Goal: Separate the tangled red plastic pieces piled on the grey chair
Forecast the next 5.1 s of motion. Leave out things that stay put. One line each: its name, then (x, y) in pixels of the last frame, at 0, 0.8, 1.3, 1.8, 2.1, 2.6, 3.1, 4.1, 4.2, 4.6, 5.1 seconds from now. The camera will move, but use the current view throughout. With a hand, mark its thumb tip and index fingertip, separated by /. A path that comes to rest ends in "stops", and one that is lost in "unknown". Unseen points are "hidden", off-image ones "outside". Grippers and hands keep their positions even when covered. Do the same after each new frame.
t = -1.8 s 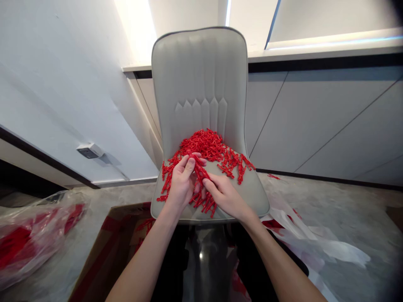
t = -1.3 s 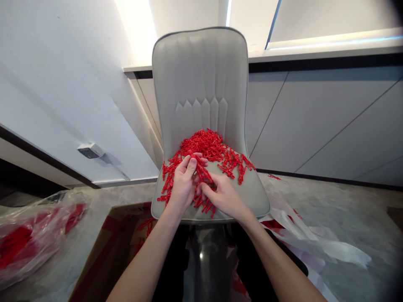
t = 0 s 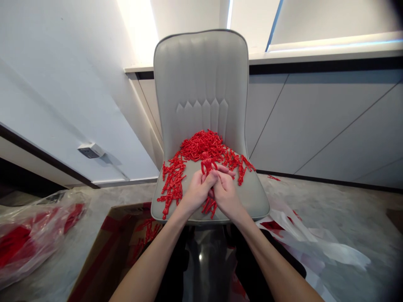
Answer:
small bunch of red plastic pieces: (208, 167) (213, 175) (212, 166) (210, 170) (209, 171) (206, 169) (194, 168) (205, 163) (205, 162) (208, 165) (212, 168)
left hand: (219, 171)/(230, 171) (208, 161)/(216, 165) (209, 163)/(212, 166) (227, 177)/(231, 175) (226, 174)/(229, 180) (201, 158)/(210, 162) (184, 156)/(191, 156) (215, 167)/(220, 166) (216, 168)/(219, 164) (224, 172)/(226, 169) (209, 162)/(209, 167)
right hand: (210, 170)/(210, 188) (213, 164)/(204, 186) (211, 169)/(207, 184) (210, 171)/(207, 185) (210, 174)/(206, 184) (207, 175)/(200, 165) (205, 177)/(200, 165) (214, 171)/(204, 172) (214, 170)/(204, 171) (217, 172)/(207, 177) (215, 164)/(211, 181)

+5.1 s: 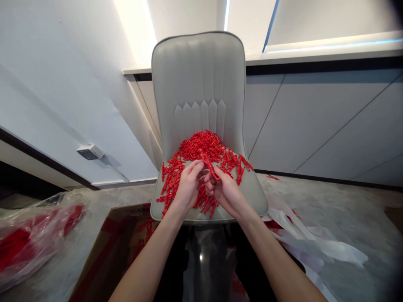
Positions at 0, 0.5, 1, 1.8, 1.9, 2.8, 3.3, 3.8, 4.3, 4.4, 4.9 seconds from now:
small bunch of red plastic pieces: (210, 168) (207, 166) (212, 169) (210, 167) (208, 170) (215, 174) (207, 173) (208, 183) (209, 182) hidden hidden
left hand: (206, 163)/(206, 167) (205, 162)/(203, 164) (215, 173)/(213, 173) (216, 169)/(217, 163) (219, 173)/(220, 163) (211, 164)/(215, 164) (207, 177)/(209, 180) (206, 188)/(206, 188) (205, 175)/(205, 177) (200, 169)/(202, 169) (195, 165)/(198, 159)
right hand: (213, 164)/(208, 181) (213, 164)/(209, 180) (211, 167)/(211, 171) (208, 170)/(203, 175) (206, 172)/(202, 176) (217, 161)/(205, 168) (223, 161)/(220, 159) (240, 177)/(239, 173) (236, 181)/(235, 179) (236, 181)/(234, 178) (232, 172)/(231, 170)

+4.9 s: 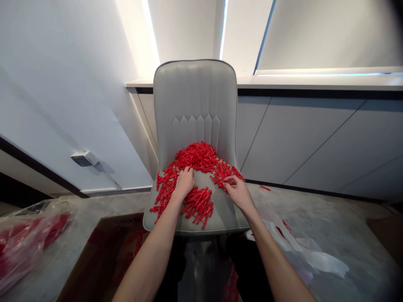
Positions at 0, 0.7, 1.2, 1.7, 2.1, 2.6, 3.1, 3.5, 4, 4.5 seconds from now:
small bunch of red plastic pieces: (227, 181) (218, 181) (216, 177) (210, 176) (210, 176) (209, 176) (209, 177) (211, 178) (210, 179) (214, 179)
left hand: (190, 175)/(194, 169) (187, 166)/(189, 164) (192, 168)/(192, 168) (211, 175)/(208, 176) (210, 175)/(208, 178) (210, 175)/(207, 179) (211, 177)/(207, 181) (212, 178)/(210, 181) (213, 179)/(209, 184) (177, 183)/(177, 182)
right hand: (225, 183)/(224, 182) (218, 185)/(215, 180) (214, 181)/(215, 176) (209, 177)/(209, 173) (210, 178)/(208, 174) (211, 174)/(209, 175) (210, 175)/(209, 177) (211, 175)/(211, 178) (211, 175)/(211, 178) (214, 175)/(213, 176)

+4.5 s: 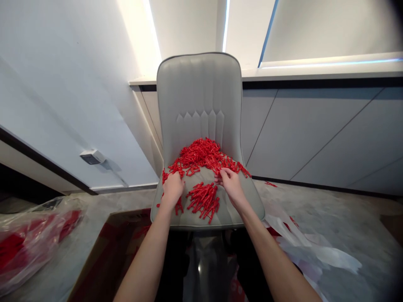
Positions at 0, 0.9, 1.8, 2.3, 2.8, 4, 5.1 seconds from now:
small bunch of red plastic pieces: (220, 174) (212, 173) (199, 172) (199, 173) (200, 174) (209, 171) (211, 171)
left hand: (182, 179)/(182, 178) (195, 172)/(193, 172) (197, 166)/(194, 166) (197, 166)/(193, 166) (199, 166)/(194, 165) (204, 170)/(205, 169) (209, 173)/(209, 170)
right hand: (219, 170)/(218, 171) (213, 177)/(213, 170) (203, 182)/(203, 176) (203, 182)/(200, 176) (201, 183)/(199, 177) (216, 170)/(212, 168) (209, 172)/(209, 174)

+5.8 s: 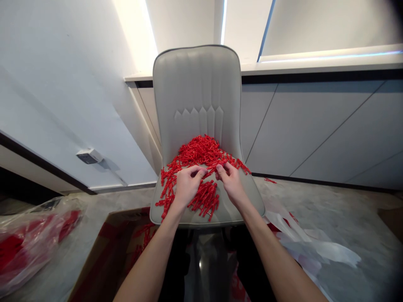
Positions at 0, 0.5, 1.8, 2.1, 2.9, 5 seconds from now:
small bunch of red plastic pieces: (212, 169) (214, 169) (215, 168) (211, 171) (213, 171) (210, 197)
left hand: (206, 170)/(208, 173) (207, 171)/(208, 176) (211, 174)/(214, 180) (212, 174)/(211, 183) (211, 172)/(211, 187) (208, 167)/(219, 171)
right hand: (217, 164)/(218, 171) (220, 162)/(220, 169) (221, 161)/(221, 169) (215, 166)/(216, 175) (214, 166)/(215, 175) (210, 164)/(192, 170)

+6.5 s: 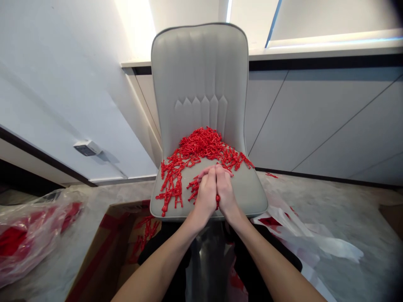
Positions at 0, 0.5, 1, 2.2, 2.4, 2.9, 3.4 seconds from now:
small bunch of red plastic pieces: (218, 195) (216, 193) (212, 193) (193, 172) (197, 167) (212, 168) (217, 158)
left hand: (215, 166)/(228, 176) (213, 165)/(226, 176) (212, 163)/(221, 168) (179, 159)/(186, 164) (182, 158)/(188, 161) (199, 156)/(204, 159) (211, 166)/(213, 167)
right hand: (215, 163)/(201, 176) (216, 164)/(198, 173) (216, 160)/(198, 167) (191, 176)/(188, 171) (196, 169)/(192, 168) (212, 162)/(206, 158) (217, 158)/(218, 153)

